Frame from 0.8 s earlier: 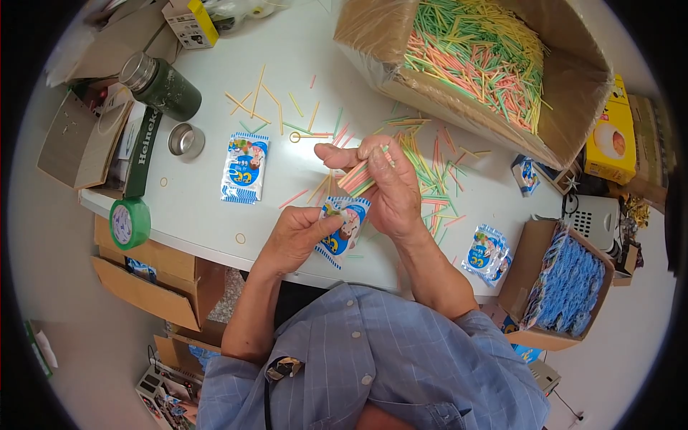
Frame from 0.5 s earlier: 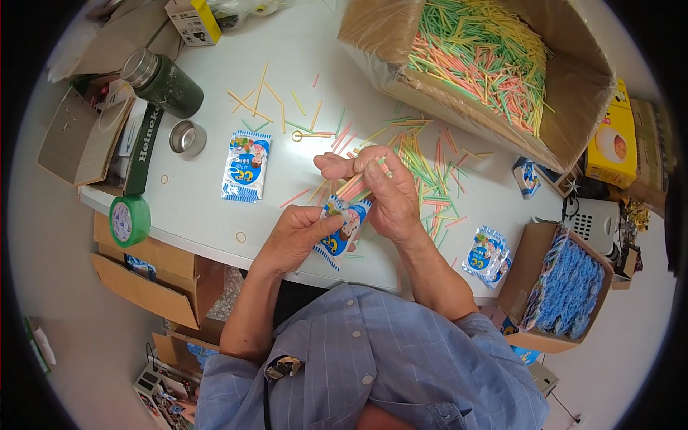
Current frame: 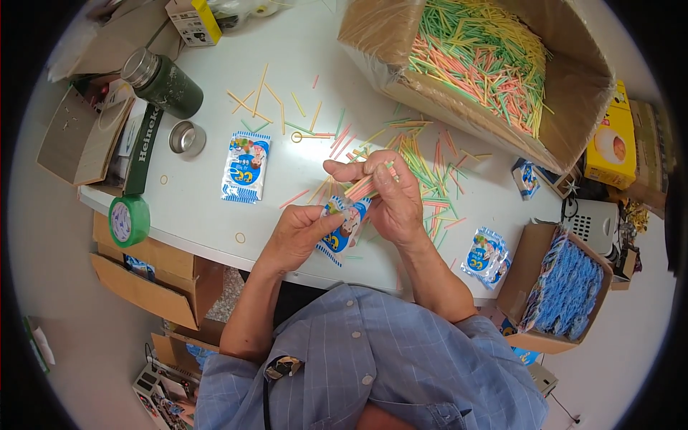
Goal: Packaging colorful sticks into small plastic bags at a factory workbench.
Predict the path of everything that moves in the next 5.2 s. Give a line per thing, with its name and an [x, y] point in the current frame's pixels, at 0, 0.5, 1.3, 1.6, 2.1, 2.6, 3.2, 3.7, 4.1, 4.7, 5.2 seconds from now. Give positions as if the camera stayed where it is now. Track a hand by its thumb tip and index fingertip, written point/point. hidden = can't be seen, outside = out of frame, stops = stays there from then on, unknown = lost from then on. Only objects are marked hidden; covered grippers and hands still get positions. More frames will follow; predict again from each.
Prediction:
blue and white printed plastic bag: [342, 227] [336, 211] [341, 216] [340, 209] [336, 209] [457, 244] [478, 252] stops
blue and white printed plastic bag: [246, 166] [246, 166] [246, 166] [246, 166] [246, 166] [246, 166] [245, 162] [243, 157] [230, 153] [231, 154] [225, 153]
left hand: [340, 216]/[350, 224] [330, 205]/[337, 206] [335, 211]/[339, 209] [335, 206]/[337, 195] [326, 204]/[331, 197] [235, 168]/[206, 159] [239, 165]/[223, 168] [227, 167]/[220, 164] [214, 174]/[210, 165] [213, 177]/[211, 170] [207, 176]/[208, 170]
right hand: [384, 166]/[366, 168] [381, 157]/[364, 160] [386, 156]/[366, 159] [366, 159]/[349, 171] [354, 195]/[335, 177] [463, 232]/[464, 221] [489, 240]/[511, 226] [543, 115]/[545, 110] [524, 104]/[530, 95] [526, 102]/[529, 92] [536, 89]/[539, 86]

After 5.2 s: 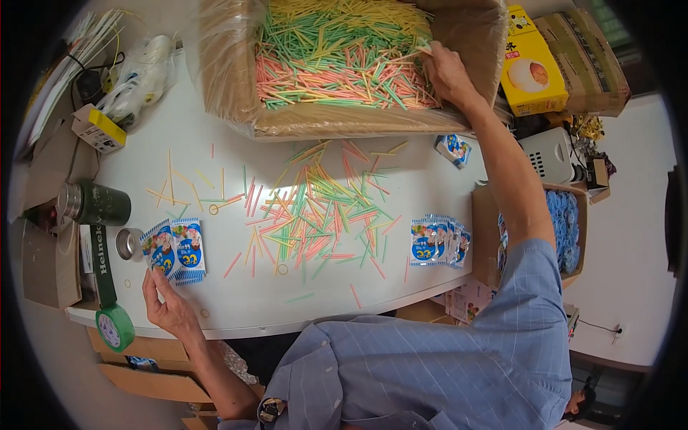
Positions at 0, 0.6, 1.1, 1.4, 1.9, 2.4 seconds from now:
blue and white printed plastic bag: [160, 249] [233, 172] [293, 218] [297, 227] [190, 237] [156, 267]
bunch of colorful sticks: [427, 60] [340, 166] [295, 278] [292, 286] [278, 242] [226, 225]
left hand: [156, 273]/[155, 266] [205, 202]/[220, 192] [274, 218]/[287, 230] [275, 229]/[289, 241] [184, 254]/[195, 246] [152, 284]/[162, 268]
right hand: [425, 57]/[427, 52] [336, 153]/[328, 176] [278, 258]/[272, 274] [276, 266]/[274, 281] [259, 247]/[260, 257] [214, 229]/[215, 224]

